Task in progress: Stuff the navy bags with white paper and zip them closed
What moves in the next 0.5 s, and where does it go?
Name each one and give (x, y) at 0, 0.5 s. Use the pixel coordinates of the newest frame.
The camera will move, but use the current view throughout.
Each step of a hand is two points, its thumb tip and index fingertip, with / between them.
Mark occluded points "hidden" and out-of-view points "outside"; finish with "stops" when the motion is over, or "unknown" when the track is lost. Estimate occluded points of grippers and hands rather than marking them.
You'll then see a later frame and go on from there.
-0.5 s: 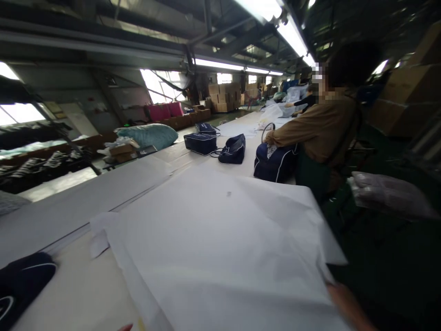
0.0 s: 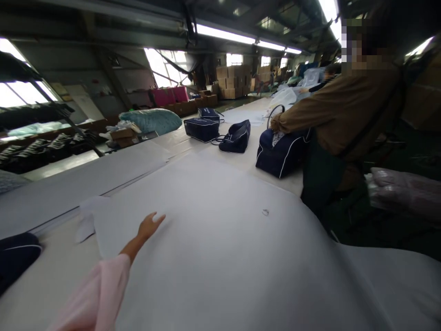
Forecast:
large white paper sheet: (238, 248) (231, 257)
left hand: (164, 215)/(157, 214) (198, 224)/(193, 225)

